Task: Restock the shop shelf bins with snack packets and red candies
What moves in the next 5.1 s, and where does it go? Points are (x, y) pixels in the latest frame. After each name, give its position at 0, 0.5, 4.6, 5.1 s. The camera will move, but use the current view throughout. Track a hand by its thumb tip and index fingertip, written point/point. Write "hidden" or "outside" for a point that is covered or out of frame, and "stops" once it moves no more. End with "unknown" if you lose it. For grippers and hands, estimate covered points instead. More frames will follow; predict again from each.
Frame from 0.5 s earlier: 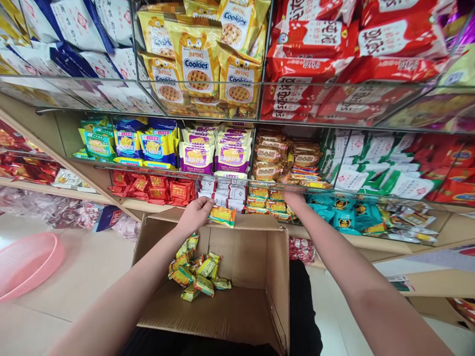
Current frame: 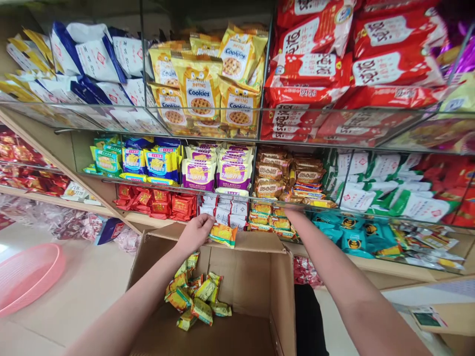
left hand: (219, 221)/(215, 227) (217, 218)/(214, 226) (211, 231)/(212, 233) (212, 230)/(213, 231)

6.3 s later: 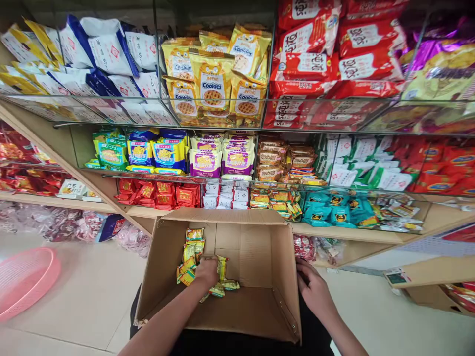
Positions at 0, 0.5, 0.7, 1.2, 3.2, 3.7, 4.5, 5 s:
yellow-orange snack packet with green edge: (210, 281) (253, 257) (264, 253) (261, 248) hidden hidden hidden hidden
left hand: (214, 275)/(218, 259) (252, 247)/(243, 245) (255, 242)/(251, 246) (251, 238)/(253, 228) (222, 222)/(222, 223) (225, 227)/(224, 228) (223, 297)/(224, 289) (230, 257)/(226, 249)
right hand: (296, 271)/(291, 266) (276, 265)/(277, 245) (268, 262)/(265, 252) (273, 266)/(275, 246) unknown

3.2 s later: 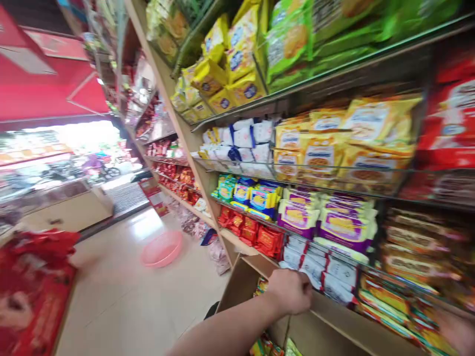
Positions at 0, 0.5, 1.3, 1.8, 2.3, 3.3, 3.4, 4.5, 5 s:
yellow-orange snack packet with green edge: hidden hidden hidden outside outside outside outside (354, 294) (351, 301)
left hand: (306, 288)/(306, 289) (310, 299)/(307, 296) outside (312, 350)/(306, 329) outside/(332, 330) outside/(350, 331) outside (353, 289)/(344, 279) (349, 293)/(343, 286)

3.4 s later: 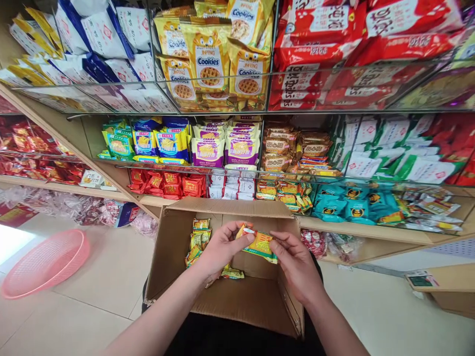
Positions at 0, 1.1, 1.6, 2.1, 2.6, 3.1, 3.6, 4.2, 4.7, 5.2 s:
yellow-orange snack packet with green edge: (258, 244) (251, 199) (250, 204) (249, 204) (248, 205) (248, 203) (278, 208) (288, 243) (316, 227) (289, 197)
left hand: (254, 235)/(253, 228) (250, 195)/(246, 193) (248, 199)/(246, 198) (247, 200)/(245, 200) (246, 200)/(244, 200) (247, 200)/(244, 198) (271, 207)/(264, 193) (285, 234)/(276, 224) (276, 219)/(274, 209) (246, 199)/(245, 201)
right hand: (273, 243)/(270, 234) (288, 194)/(285, 188) unknown

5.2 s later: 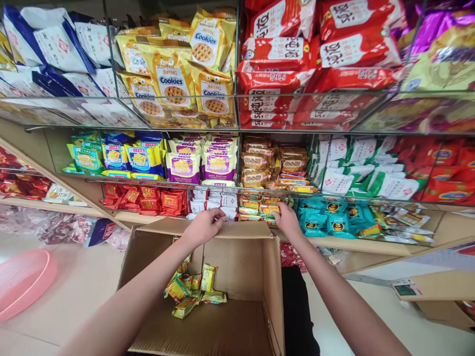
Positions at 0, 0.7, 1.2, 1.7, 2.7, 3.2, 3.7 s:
left hand: (225, 218)/(225, 220) (225, 220)/(225, 223) (225, 219)/(225, 223) (228, 223)/(229, 222) (244, 218)/(244, 214) (249, 220)/(246, 215) (245, 208)/(249, 200)
right hand: (274, 211)/(274, 204) (271, 216)/(270, 211) (270, 216)/(266, 200) (262, 214)/(259, 206) (254, 214)/(254, 211) (263, 212)/(261, 213) (256, 210)/(253, 202)

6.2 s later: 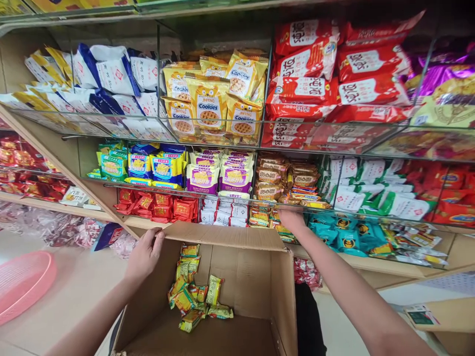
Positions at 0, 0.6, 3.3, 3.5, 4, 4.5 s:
open cardboard box: (213, 295) (210, 296) (237, 281) (232, 292) (232, 306) (229, 304)
left hand: (163, 233)/(163, 230) (168, 235)/(165, 233) (174, 239)/(172, 233) (174, 237)/(172, 230) (177, 234)/(174, 228) (178, 234)/(174, 228)
right hand: (280, 209)/(279, 210) (291, 241)/(284, 239) unknown

